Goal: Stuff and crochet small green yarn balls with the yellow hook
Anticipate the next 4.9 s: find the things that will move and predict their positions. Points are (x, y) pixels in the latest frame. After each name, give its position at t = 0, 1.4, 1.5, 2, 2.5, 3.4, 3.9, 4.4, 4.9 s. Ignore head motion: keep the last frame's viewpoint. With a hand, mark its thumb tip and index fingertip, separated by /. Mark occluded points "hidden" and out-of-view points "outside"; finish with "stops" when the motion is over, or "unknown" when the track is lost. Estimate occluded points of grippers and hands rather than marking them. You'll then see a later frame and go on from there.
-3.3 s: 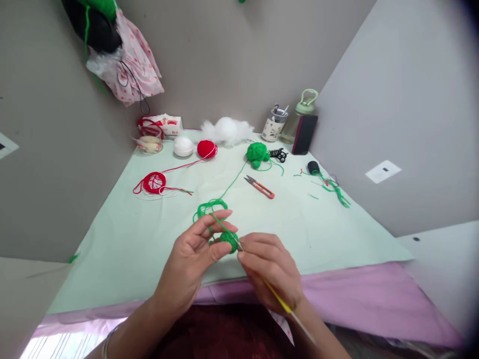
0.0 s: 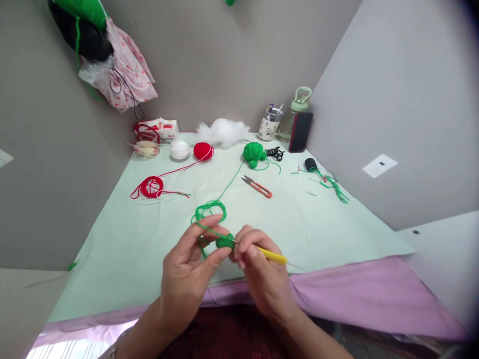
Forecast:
yellow-handled crochet hook: (269, 254) (280, 297) (278, 300) (276, 303) (277, 279) (274, 252) (277, 260) (274, 266) (278, 284)
small green crocheted ball: (225, 242) (225, 245) (225, 247) (216, 245) (222, 239) (228, 246) (218, 242) (231, 245) (235, 248)
left hand: (226, 244)/(217, 219) (237, 246)/(220, 209) (237, 246)/(218, 210) (224, 242)/(214, 207) (229, 237)/(215, 211) (234, 244)/(227, 211) (229, 240)/(219, 203) (237, 244)/(229, 217) (234, 235)/(231, 217)
right hand: (245, 246)/(238, 255) (250, 273)/(243, 258) (250, 274)/(243, 259) (246, 273)/(237, 259) (248, 258)/(243, 254) (258, 245)/(254, 245) (256, 253)/(254, 252) (247, 252)/(243, 248) (252, 257)/(245, 251)

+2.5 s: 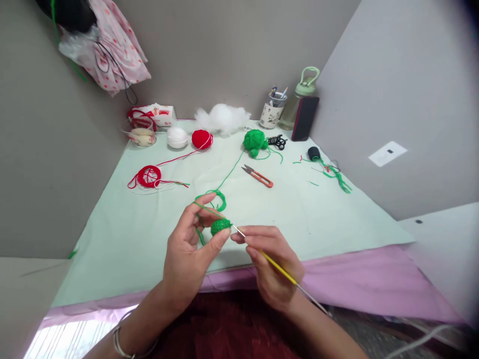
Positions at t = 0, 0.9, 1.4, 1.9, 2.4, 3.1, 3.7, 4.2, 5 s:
yellow-handled crochet hook: (278, 267) (274, 241) (277, 249) (275, 255) (279, 272) (274, 243) (277, 260) (265, 259) (263, 266)
small green crocheted ball: (221, 228) (227, 235) (217, 231) (231, 234) (235, 237) (234, 228) (233, 258) (230, 229) (239, 232)
left hand: (228, 226)/(214, 200) (233, 233)/(227, 200) (228, 229)/(218, 192) (237, 233)/(228, 206) (234, 224)/(231, 206) (225, 220)/(227, 217) (218, 206)/(223, 202) (237, 229)/(214, 189) (242, 233)/(219, 190)
right hand: (248, 247)/(242, 243) (258, 234)/(254, 234) (256, 242)/(254, 241) (246, 241)/(243, 237) (251, 246)/(245, 240) (250, 229)/(240, 229) (238, 256)/(237, 258) (245, 242)/(237, 232) (249, 247)/(246, 240)

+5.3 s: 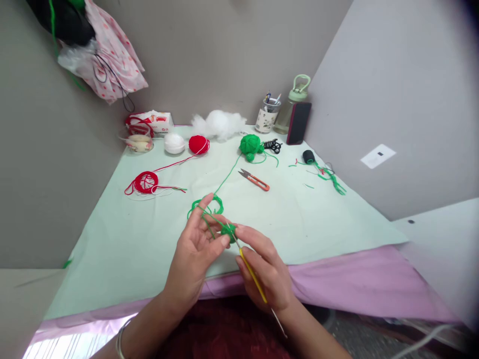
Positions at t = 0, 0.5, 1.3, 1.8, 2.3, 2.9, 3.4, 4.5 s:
yellow-handled crochet hook: (253, 276) (276, 266) (266, 269) (272, 261) (266, 269) (277, 272) (280, 279) (267, 250)
small green crocheted ball: (229, 233) (224, 234) (235, 239) (244, 236) (240, 238) (232, 236) (231, 234) (235, 237)
left hand: (230, 231)/(211, 195) (225, 229)/(210, 196) (234, 234)/(216, 199) (247, 270)/(243, 231) (245, 241)/(218, 198) (227, 227)/(213, 194) (230, 233)/(211, 192) (238, 238)/(214, 197)
right hand: (242, 258)/(236, 250) (254, 255)/(250, 253) (246, 255)/(251, 247) (252, 245)/(254, 239) (248, 251)/(250, 242) (251, 257)/(252, 250) (252, 260)/(250, 253) (242, 236)/(240, 232)

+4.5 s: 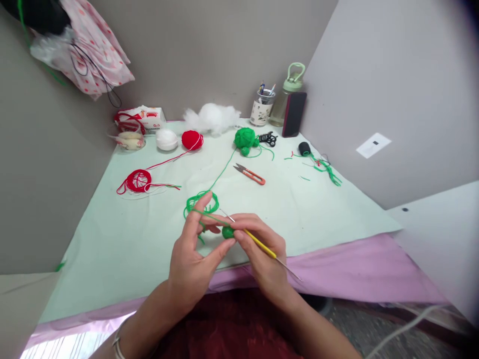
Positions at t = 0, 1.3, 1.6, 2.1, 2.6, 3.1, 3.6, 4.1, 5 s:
yellow-handled crochet hook: (260, 244) (267, 246) (272, 258) (276, 246) (274, 229) (283, 213) (277, 196) (267, 202) (227, 190)
small green crocheted ball: (228, 232) (228, 230) (228, 233) (229, 228) (231, 233) (256, 224) (243, 211) (219, 192) (202, 164)
left hand: (232, 233)/(207, 193) (237, 232)/(210, 191) (233, 236)/(210, 191) (231, 231)/(216, 192) (225, 221)/(208, 186) (181, 182)/(182, 191) (180, 156)/(181, 216) (208, 188)/(217, 184) (206, 164)/(197, 149)
right hand: (236, 232)/(233, 227) (242, 233)/(238, 224) (244, 238)/(240, 228) (246, 233)/(241, 230) (250, 225)/(244, 222) (264, 210)/(258, 209) (252, 194)/(246, 193) (231, 187)/(221, 184) (218, 183)/(200, 164)

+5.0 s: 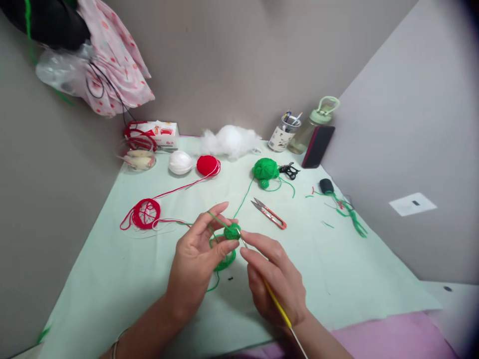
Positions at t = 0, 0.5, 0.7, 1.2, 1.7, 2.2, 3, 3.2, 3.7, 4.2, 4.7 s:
yellow-handled crochet hook: (275, 301) (279, 289) (280, 289) (283, 288) (260, 301) (273, 302) (280, 289) (278, 306) (283, 295) (263, 307) (301, 304)
small green crocheted ball: (232, 232) (228, 229) (227, 229) (227, 236) (235, 247) (229, 240) (223, 233) (226, 238) (230, 245) (238, 254) (235, 261)
left hand: (238, 235)/(226, 206) (231, 233)/(224, 210) (229, 232)/(224, 212) (231, 236)/(226, 216) (233, 237)/(229, 215) (234, 241)/(223, 214) (227, 238)/(224, 221) (229, 241)/(223, 224) (235, 243)/(227, 227) (238, 248)/(234, 225) (242, 262)/(240, 223)
right hand: (252, 265)/(237, 250) (252, 262)/(235, 254) (250, 260)/(233, 257) (250, 260)/(232, 256) (239, 272)/(225, 264) (244, 265)/(229, 254) (247, 263)/(228, 262) (244, 269)/(226, 262) (248, 265)/(228, 259) (238, 264)/(228, 268) (260, 276)/(245, 269)

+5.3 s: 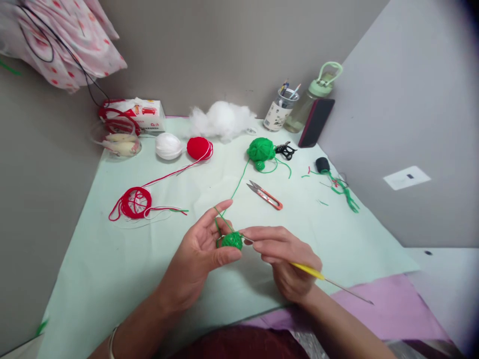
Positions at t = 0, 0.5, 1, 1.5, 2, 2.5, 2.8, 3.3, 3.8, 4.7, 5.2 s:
yellow-handled crochet hook: (306, 269) (311, 275) (299, 247) (266, 231) (277, 234) (289, 236) (291, 236) (292, 237) (297, 244) (300, 236) (299, 237)
small green crocheted ball: (232, 242) (229, 242) (227, 240) (233, 240) (235, 240) (229, 241) (226, 243) (242, 240) (240, 243) (233, 238) (233, 238)
left hand: (246, 248)/(231, 201) (242, 246)/(228, 200) (235, 244)/(229, 207) (247, 244)/(226, 206) (247, 244)/(220, 197) (241, 243)/(225, 199) (234, 233)/(237, 211) (244, 233)/(242, 212) (240, 233)/(243, 221) (233, 224)/(238, 227) (235, 225)/(237, 227)
right hand: (268, 256)/(255, 252) (267, 257)/(253, 254) (265, 244)/(259, 242) (260, 227)/(250, 231) (266, 230)/(258, 230) (269, 232)/(262, 232) (272, 235)/(263, 237) (263, 231)/(256, 229) (265, 232)/(257, 231) (271, 227)/(261, 227) (269, 229)/(260, 228)

